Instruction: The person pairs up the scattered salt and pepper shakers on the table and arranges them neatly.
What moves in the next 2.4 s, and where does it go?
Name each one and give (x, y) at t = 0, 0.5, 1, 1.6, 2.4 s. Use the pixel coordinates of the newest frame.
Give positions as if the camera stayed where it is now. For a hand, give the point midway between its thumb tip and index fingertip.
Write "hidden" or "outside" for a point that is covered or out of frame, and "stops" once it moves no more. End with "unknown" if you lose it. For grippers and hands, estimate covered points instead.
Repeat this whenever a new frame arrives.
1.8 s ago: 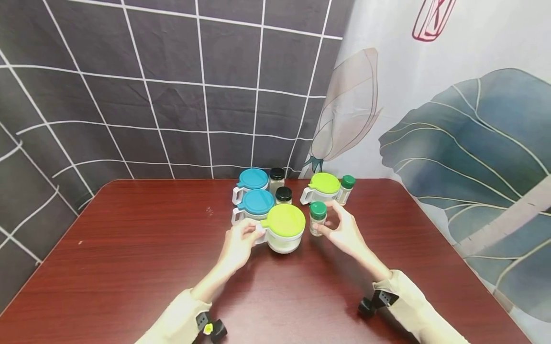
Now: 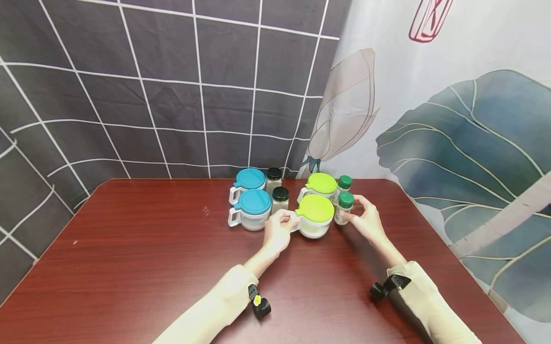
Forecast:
white seasoning pot with lime green lid: (315, 216) (319, 215) (322, 214) stops
left hand: (301, 218) (306, 218) (310, 217) stops

